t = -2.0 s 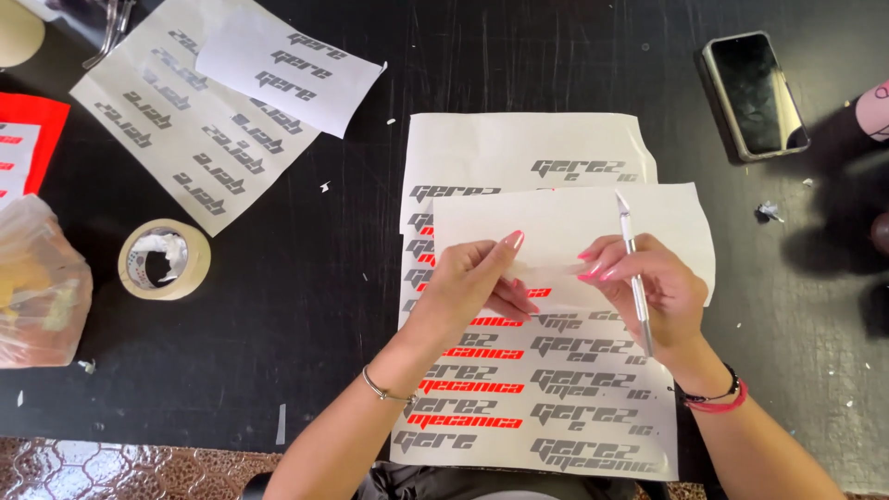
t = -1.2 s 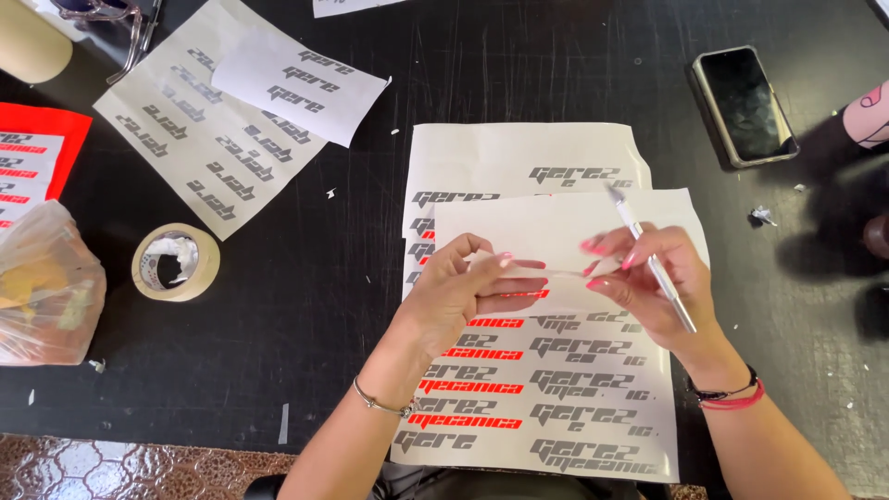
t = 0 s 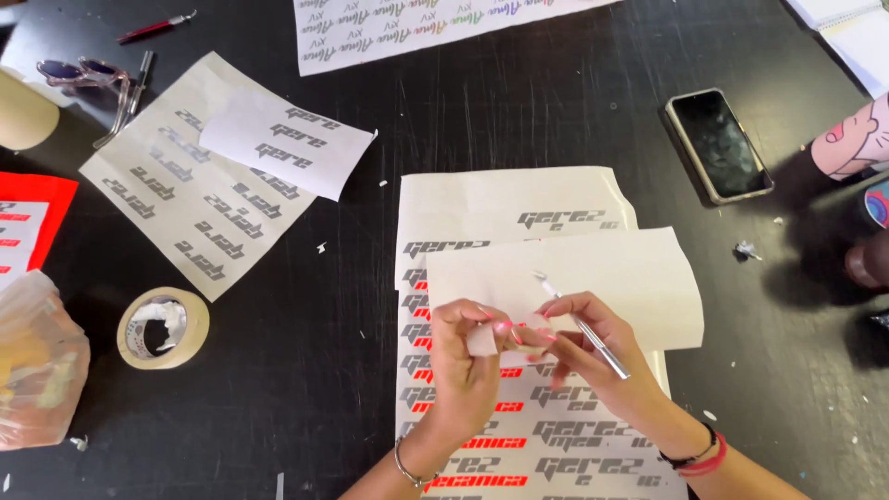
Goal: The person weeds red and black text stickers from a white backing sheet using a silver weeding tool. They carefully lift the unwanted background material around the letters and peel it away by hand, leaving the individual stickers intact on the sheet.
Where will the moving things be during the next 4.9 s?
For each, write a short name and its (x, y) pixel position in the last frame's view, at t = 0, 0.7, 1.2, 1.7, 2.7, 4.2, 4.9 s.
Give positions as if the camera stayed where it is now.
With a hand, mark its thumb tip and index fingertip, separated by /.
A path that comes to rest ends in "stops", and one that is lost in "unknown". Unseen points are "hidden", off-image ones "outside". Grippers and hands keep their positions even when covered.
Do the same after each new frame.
silver weeding knife: (583, 326) (574, 358) (572, 334) (600, 335) (607, 301) (649, 293) (610, 312)
strip of translucent masking tape: (511, 336) (483, 318) (510, 320) (512, 328) (549, 322) (535, 293) (507, 321)
left hand: (502, 323)/(488, 317) (462, 296)/(443, 286) (487, 311)/(472, 296) (491, 314)/(473, 298) (541, 357)/(541, 353) (476, 293)/(475, 292) (449, 316)/(446, 311)
right hand: (548, 334)/(549, 319) (545, 369)/(551, 353) (570, 326)/(564, 333) (564, 344)/(583, 328) (568, 311)/(591, 286) (603, 291)/(632, 282) (564, 301)/(592, 304)

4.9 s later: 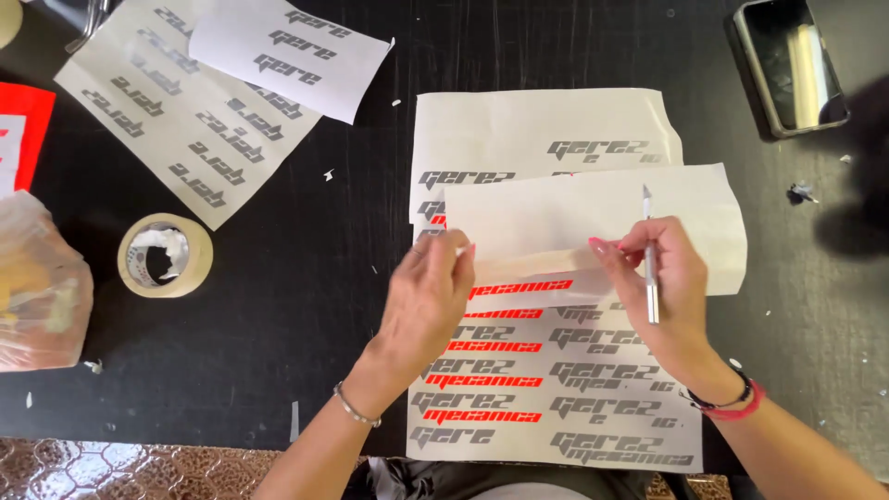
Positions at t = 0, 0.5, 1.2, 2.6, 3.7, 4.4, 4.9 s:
silver weeding knife: (650, 256) (615, 267) (608, 269) (616, 265) (631, 213) (540, 73) (540, 73)
strip of translucent masking tape: (535, 261) (518, 269) (543, 269) (560, 264) (502, 274) (505, 278) (476, 280)
left hand: (471, 253)/(469, 247) (464, 263)/(477, 255) (522, 275)/(545, 263) (549, 313)/(571, 273) (438, 308)/(438, 290) (442, 274)/(424, 268) (437, 275)/(426, 272)
right hand: (599, 242)/(630, 246) (576, 258)/(596, 266) (573, 262)/(592, 269) (574, 263)/(588, 271) (602, 212)/(608, 189) (525, 124)/(533, 128) (450, 288)/(479, 304)

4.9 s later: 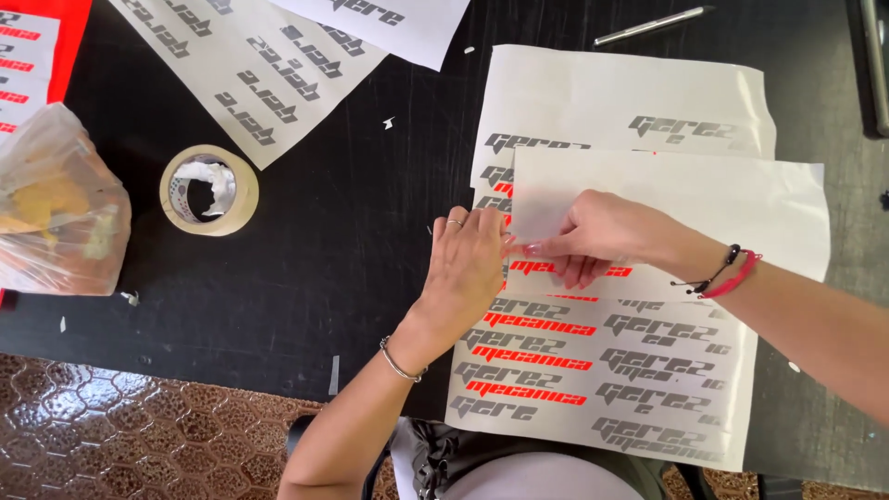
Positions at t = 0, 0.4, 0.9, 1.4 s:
right hand: (530, 257)/(558, 276) (524, 259)/(562, 279) (524, 254)/(564, 279) (567, 263)/(603, 284)

